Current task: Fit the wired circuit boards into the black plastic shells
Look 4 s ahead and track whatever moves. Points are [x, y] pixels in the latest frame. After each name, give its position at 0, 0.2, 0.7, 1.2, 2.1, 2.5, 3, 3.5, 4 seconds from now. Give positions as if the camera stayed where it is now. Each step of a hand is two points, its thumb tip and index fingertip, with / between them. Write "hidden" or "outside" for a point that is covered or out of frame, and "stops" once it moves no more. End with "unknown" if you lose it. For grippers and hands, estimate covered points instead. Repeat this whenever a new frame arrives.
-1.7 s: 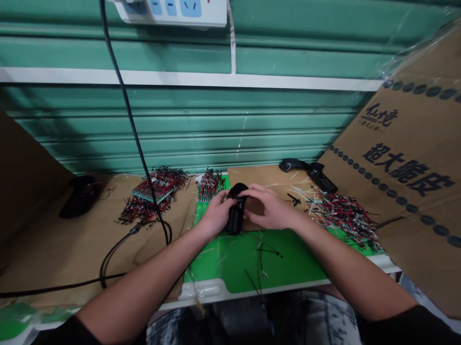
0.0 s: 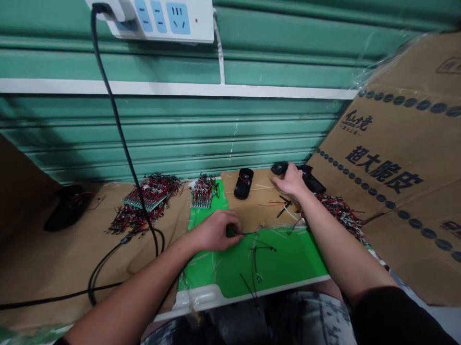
black plastic shell: [283, 169] [282, 170] [279, 164] [248, 189] [236, 212] [221, 213] stops
small circuit board with wires: [254, 240] [252, 240] [249, 237] [237, 223] [231, 202] [236, 201] [239, 197] [232, 192] [230, 198]
left hand: [239, 237]/[240, 238] [238, 240]/[237, 238] [235, 239]/[236, 240] [243, 222]/[236, 223] [230, 195]/[229, 197] [236, 204]/[238, 206] [237, 204]/[236, 198] [228, 191]/[228, 192] [229, 192]/[232, 197]
right hand: [273, 177]/[286, 163] [273, 179]/[287, 165] [271, 165]/[279, 166] [248, 194]/[249, 188] [240, 201]/[249, 206] [237, 200]/[234, 197] [242, 190]/[245, 193] [248, 188]/[258, 202] [242, 196]/[241, 194]

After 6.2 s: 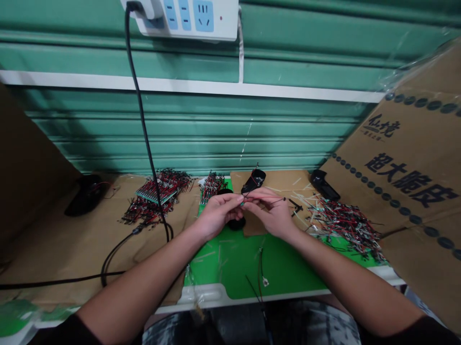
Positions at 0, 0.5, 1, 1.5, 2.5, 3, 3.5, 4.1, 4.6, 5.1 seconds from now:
black plastic shell: [233, 215] [233, 215] [233, 206] [236, 206] [240, 206] [240, 206] [240, 207] [241, 210] [240, 209] [236, 205]
left hand: [246, 198]/[247, 202] [243, 195]/[243, 203] [240, 216]/[234, 201] [244, 222]/[227, 190] [249, 206]/[243, 198] [247, 204]/[241, 196] [248, 202]/[242, 196] [250, 204]/[244, 197] [248, 201]/[243, 195] [242, 199]/[238, 194]

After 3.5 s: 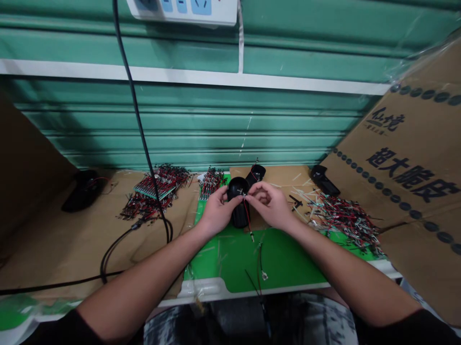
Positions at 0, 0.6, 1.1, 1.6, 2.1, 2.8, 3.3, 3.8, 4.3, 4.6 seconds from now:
black plastic shell: [239, 202] [240, 205] [239, 204] [235, 200] [230, 200] [242, 213] [241, 215] [241, 214] [240, 212] [237, 207]
left hand: [247, 198]/[241, 192] [249, 200]/[243, 193] [247, 197]/[242, 191] [241, 195]/[237, 190] [233, 187]/[232, 192] [253, 206]/[252, 203] [251, 199]/[250, 205] [243, 196]/[244, 203] [244, 199]/[243, 207] [240, 196]/[239, 204]
right hand: [246, 197]/[249, 195] [243, 200]/[247, 201] [242, 201]/[246, 200] [247, 200]/[244, 193] [248, 207]/[245, 206] [252, 193]/[252, 194] [250, 193]/[249, 192] [252, 195]/[247, 196] [253, 192]/[249, 192] [242, 226]/[239, 194]

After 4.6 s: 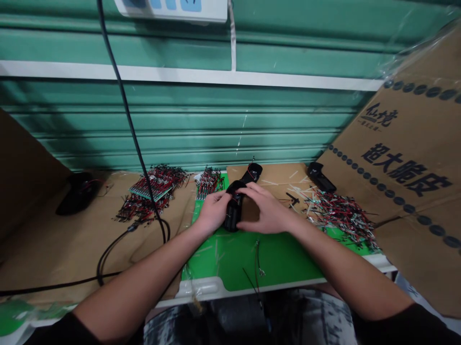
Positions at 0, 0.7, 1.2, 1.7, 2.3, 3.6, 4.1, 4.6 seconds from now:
black plastic shell: [233, 206] [265, 182] [267, 176] stops
black plastic shell: [321, 178] [321, 178] [321, 178] [317, 172] [312, 166] [230, 206] [231, 211] [231, 211]
small circuit board with wires: [236, 196] [268, 178] stops
small circuit board with wires: [257, 283] [257, 283] [257, 283] [257, 283] [257, 283] [250, 266] [238, 188] [241, 192]
left hand: [236, 195]/[235, 203] [258, 246]/[244, 241] [252, 244]/[242, 243] [258, 244]/[241, 244] [255, 222]/[240, 231] [230, 197]/[226, 184] [228, 190]/[226, 182] [241, 194]/[239, 193]
right hand: [239, 225]/[235, 193] [258, 199]/[268, 175] [277, 180]/[286, 159] [305, 181]/[321, 171] [304, 174]/[313, 163] [255, 244]/[257, 241] [248, 193]/[253, 192] [241, 198]/[242, 197]

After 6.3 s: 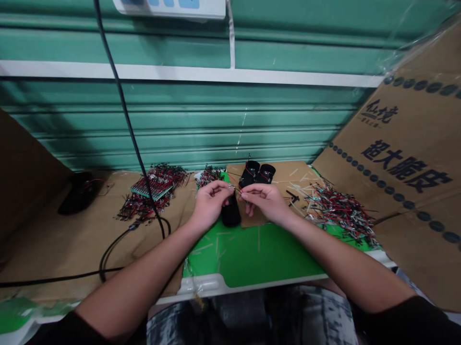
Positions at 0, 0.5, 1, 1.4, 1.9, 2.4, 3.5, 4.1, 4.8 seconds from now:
black plastic shell: [230, 208] [230, 208] [230, 208] [230, 208] [230, 208] [231, 205] [232, 198] [236, 198] [235, 201]
small circuit board with wires: [237, 190] [250, 181] [239, 195] [240, 192] [243, 190] [245, 188] [245, 193] [244, 194] [241, 196]
left hand: [236, 189]/[232, 190] [233, 193]/[228, 195] [239, 188]/[236, 188] [241, 186]/[238, 195] [240, 185]/[236, 193] [231, 190]/[225, 179] [243, 195]/[231, 189] [244, 195]/[237, 187] [242, 195]/[236, 189]
right hand: [241, 196]/[240, 194] [251, 184]/[250, 182] [239, 201]/[239, 198] [244, 194]/[243, 191] [247, 189]/[242, 192] [249, 191]/[242, 188] [246, 193]/[239, 188] [246, 194]/[238, 189] [242, 197]/[236, 193]

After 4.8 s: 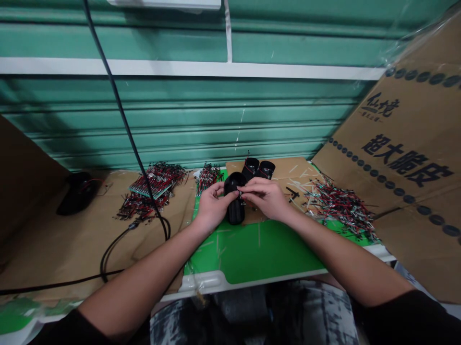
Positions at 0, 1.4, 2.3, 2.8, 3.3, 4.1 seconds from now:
black plastic shell: [235, 198] [229, 194] [233, 195] [242, 210] [242, 211] [236, 201]
left hand: [242, 192]/[236, 187] [234, 188]/[229, 187] [242, 193]/[236, 189] [256, 210]/[251, 197] [250, 202]/[250, 199] [244, 194]/[237, 190]
right hand: [242, 194]/[236, 190] [243, 208]/[239, 202] [253, 183]/[252, 179] [248, 187]/[247, 185] [247, 189]/[244, 186] [241, 223]/[239, 189]

